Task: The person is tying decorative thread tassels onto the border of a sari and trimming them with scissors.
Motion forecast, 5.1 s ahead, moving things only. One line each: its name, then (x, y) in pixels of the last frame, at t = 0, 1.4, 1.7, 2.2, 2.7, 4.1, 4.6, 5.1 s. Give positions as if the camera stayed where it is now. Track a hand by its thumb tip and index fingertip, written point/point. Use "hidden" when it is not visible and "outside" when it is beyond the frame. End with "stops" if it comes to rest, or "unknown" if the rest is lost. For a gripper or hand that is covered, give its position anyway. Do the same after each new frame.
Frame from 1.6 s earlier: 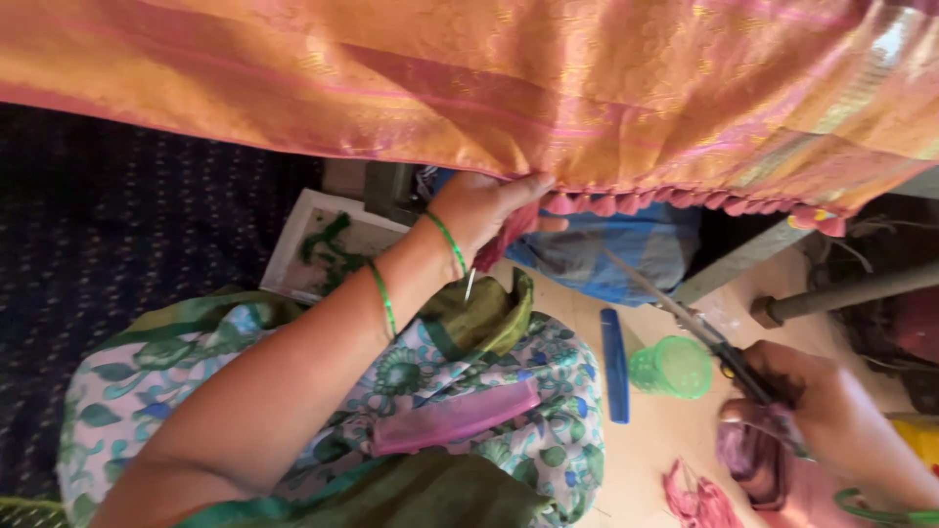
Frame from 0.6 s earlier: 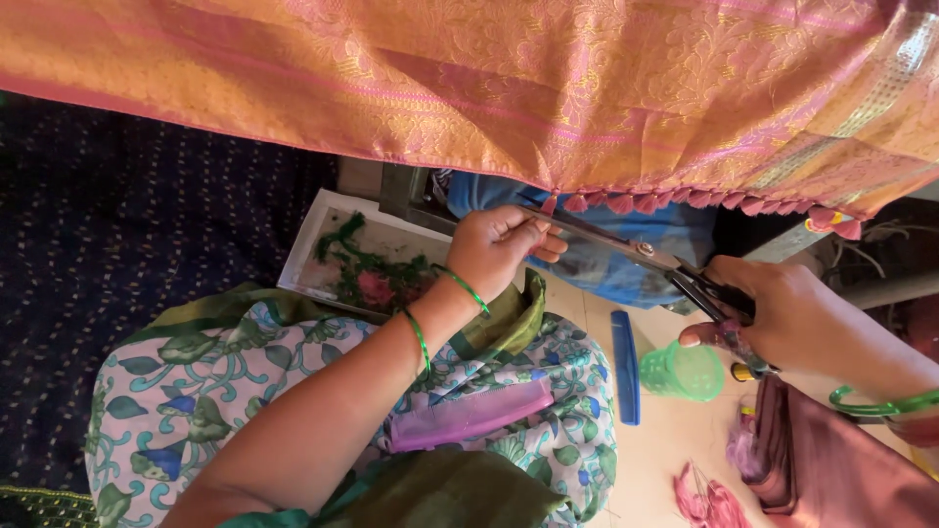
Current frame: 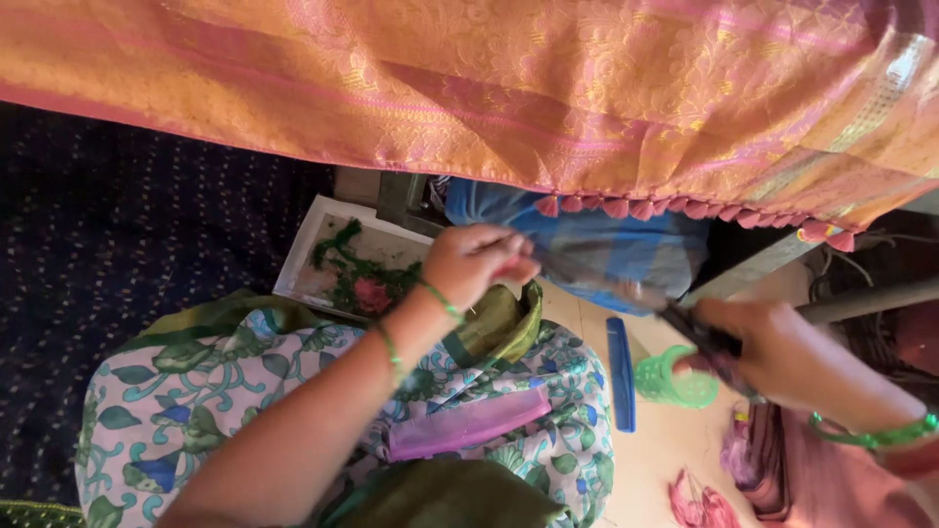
large black-handled scissors: (634, 293) (514, 458) (514, 458) (514, 458) (563, 486) (753, 200) (763, 208) (769, 202)
needle with pink thread bundle: (516, 270) (499, 247) (714, 348) (590, 384) (614, 390) stops
orange silk sari with pink tassels: (514, 94) (514, 94) (514, 94) (514, 94) (623, 173) (558, 22) (584, 34) (588, 39)
left hand: (517, 241)/(528, 247) (354, 258)/(335, 225) (412, 298)/(411, 294) (494, 220)/(533, 210) (554, 217)/(563, 220) (609, 123)/(633, 124) (613, 140)/(631, 137) (617, 146)/(629, 140)
right hand: (677, 365)/(706, 343) (552, 260)/(554, 231) (774, 352)/(771, 342) (562, 435)/(551, 419) outside/(595, 501) (750, 307)/(795, 255) (771, 326)/(833, 284) (773, 315)/(826, 279)

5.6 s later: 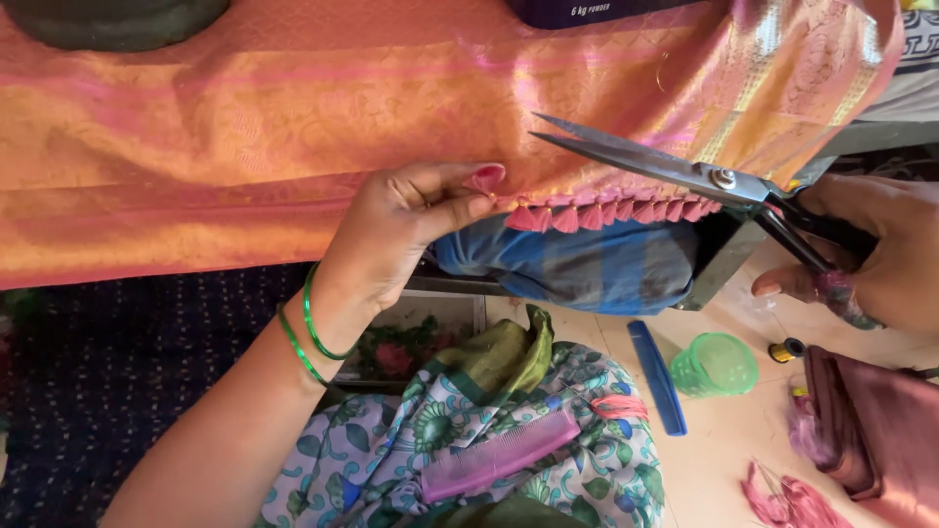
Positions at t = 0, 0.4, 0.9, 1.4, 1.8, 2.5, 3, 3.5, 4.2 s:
large black-handled scissors: (725, 182) (688, 193) (661, 199) (690, 204) (676, 199) (673, 219) (672, 218) (566, 464) (503, 473)
orange silk sari with pink tassels: (484, 114) (453, 111) (445, 115) (458, 120) (454, 122) (452, 120) (449, 124) (456, 151) (463, 153)
left hand: (484, 207)/(495, 179) (481, 179)/(497, 167) (493, 184)/(511, 171) (504, 185)/(517, 180) (501, 191)/(512, 183) (488, 187)/(500, 181) (498, 195)/(504, 190) (485, 278)/(486, 249) (495, 243)/(509, 229)
right hand: (767, 298)/(812, 257) (739, 296)/(796, 253) (712, 293)/(739, 226) (737, 305)/(757, 252) (725, 296)/(742, 253) (716, 317)/(745, 251) (706, 301)/(735, 260) (626, 518)/(623, 479) (663, 295)/(666, 278)

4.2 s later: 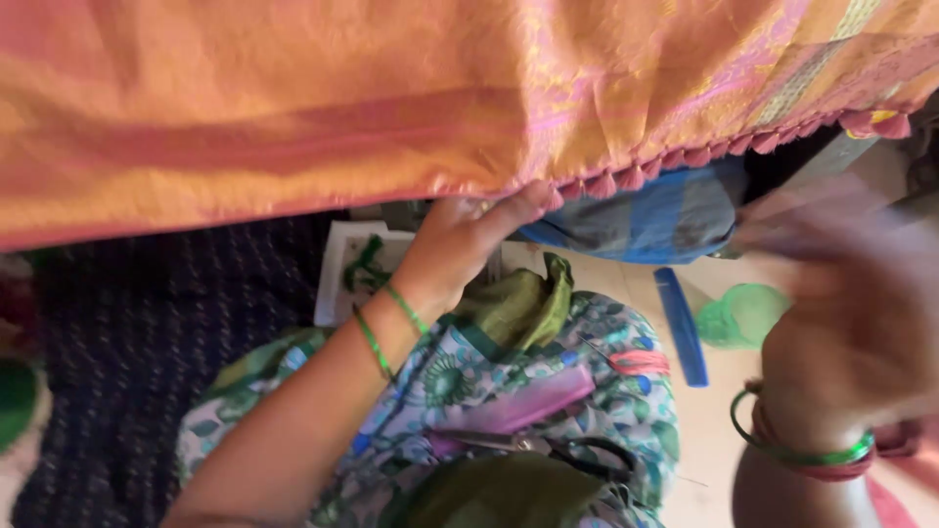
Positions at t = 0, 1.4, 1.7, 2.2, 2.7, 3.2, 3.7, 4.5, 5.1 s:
large black-handled scissors: (531, 444) (552, 461) (628, 469) (513, 378) (502, 380) (488, 380) (526, 388) (546, 413) (553, 437)
orange silk sari with pink tassels: (491, 91) (505, 178) (484, 133) (484, 133) (484, 133) (484, 133) (484, 133) (484, 133) (472, 124)
left hand: (526, 197)/(540, 181) (561, 214)/(572, 220) (497, 259)/(505, 261) (521, 335)/(531, 335) (339, 248)/(334, 226) (482, 304)/(490, 297) (381, 253)/(352, 210) (423, 279)/(408, 271) (527, 175)/(550, 167)
right hand: (723, 259)/(728, 239) outside/(608, 478) outside/(665, 499) (622, 425)/(559, 449) (614, 410)/(555, 448) (605, 402)/(553, 441) (642, 415)/(583, 457) (598, 480)/(605, 461) (588, 497)/(590, 472)

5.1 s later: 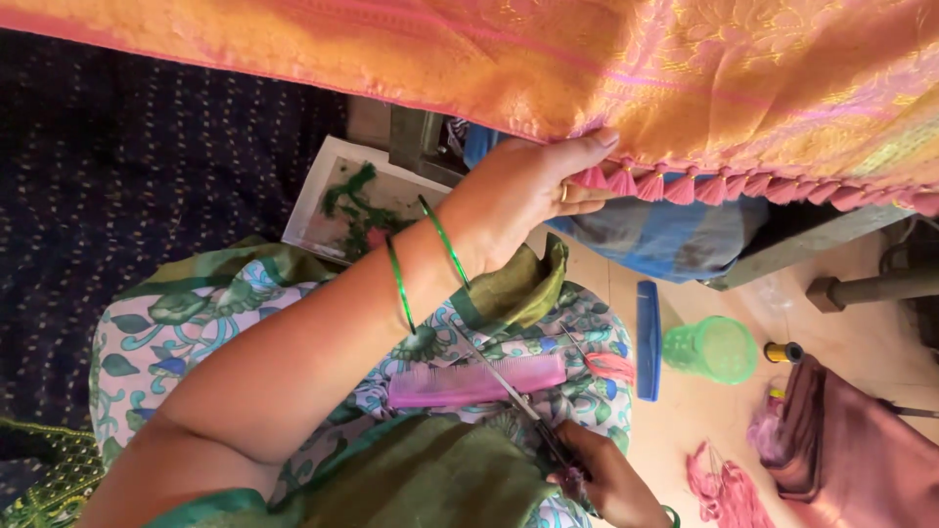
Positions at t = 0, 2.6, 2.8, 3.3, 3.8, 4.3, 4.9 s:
large black-handled scissors: (531, 415) (785, 285) (780, 290) (764, 293) (767, 288) (712, 363) (716, 378)
orange silk sari with pink tassels: (558, 67) (583, 63) (582, 62) (575, 64) (573, 64) (583, 66) (577, 25)
left hand: (602, 138)/(620, 139) (669, 188)/(663, 187) (664, 181)/(655, 189) (657, 188)/(648, 195) (651, 182)/(649, 185) (538, 148)/(553, 174) (593, 188)/(608, 185)
right hand: (547, 479)/(554, 456) (839, 409)/(858, 354) (848, 395)/(847, 354) (821, 400)/(825, 348) (815, 397)/(833, 356) (744, 454)/(767, 415) (754, 457)/(755, 403)

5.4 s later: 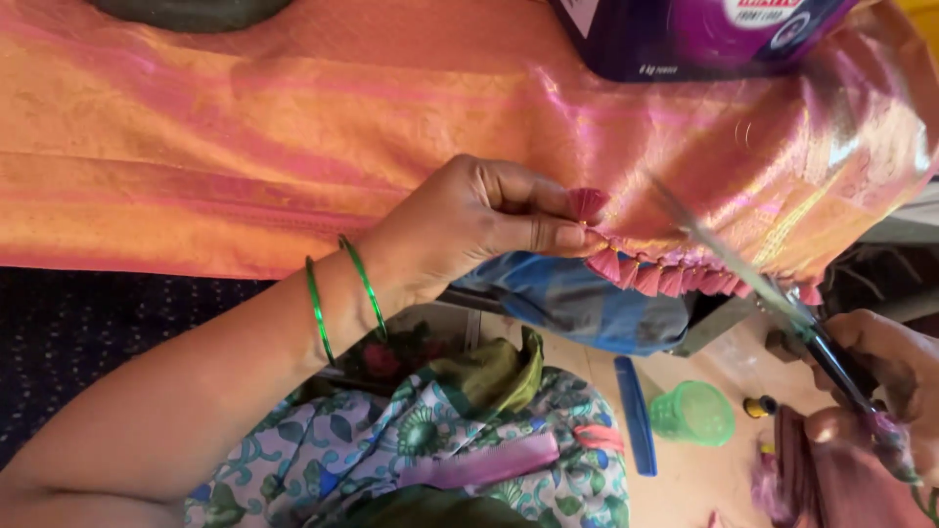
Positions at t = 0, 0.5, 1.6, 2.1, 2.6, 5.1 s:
large black-handled scissors: (781, 302) (755, 286) (748, 283) (754, 278) (760, 273) hidden
orange silk sari with pink tassels: (499, 125) (499, 134) (500, 141) (504, 143) (503, 143) (507, 151)
left hand: (567, 236)/(585, 217) (575, 221)/(597, 215) (574, 227)/(591, 221) (572, 230)/(584, 221) (546, 210)/(565, 200) (550, 234)/(555, 231)
right hand: (805, 440)/(823, 360) (771, 413)/(790, 332) (777, 386)/(793, 327) unknown

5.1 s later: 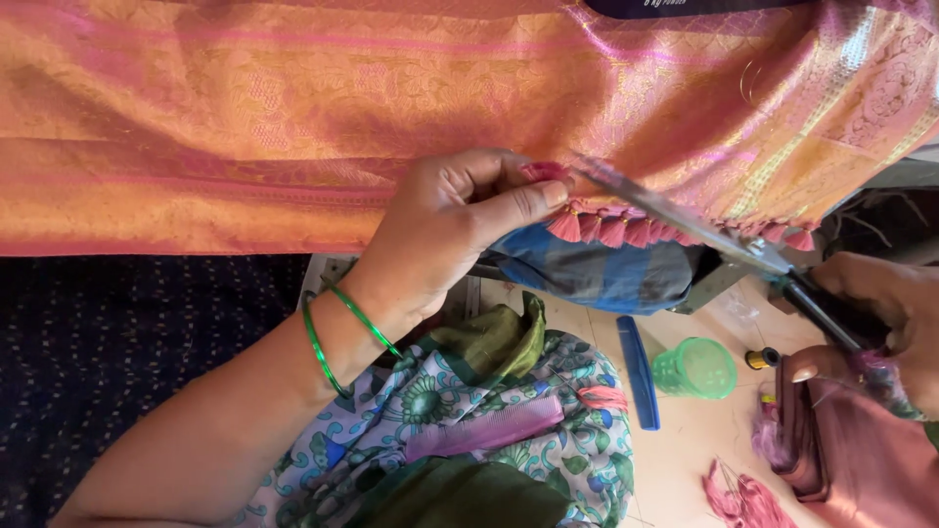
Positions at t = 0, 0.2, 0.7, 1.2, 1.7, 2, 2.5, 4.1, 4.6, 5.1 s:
large black-handled scissors: hidden (730, 254) (736, 249) (726, 253) (737, 254) (760, 236) (750, 235) hidden hidden (770, 307)
orange silk sari with pink tassels: (499, 106) (498, 104) (497, 109) (505, 109) (511, 113) (509, 113) (489, 112) (496, 115) (503, 114) (496, 133)
left hand: (548, 199)/(554, 195) (544, 197)/(559, 190) (553, 208)/(563, 196) (560, 219)/(564, 211) (564, 225)/(570, 216) (561, 227)/(568, 209) (525, 207)/(539, 191) (548, 224)/(552, 216) (550, 216)/(559, 207) (530, 312)/(535, 294)

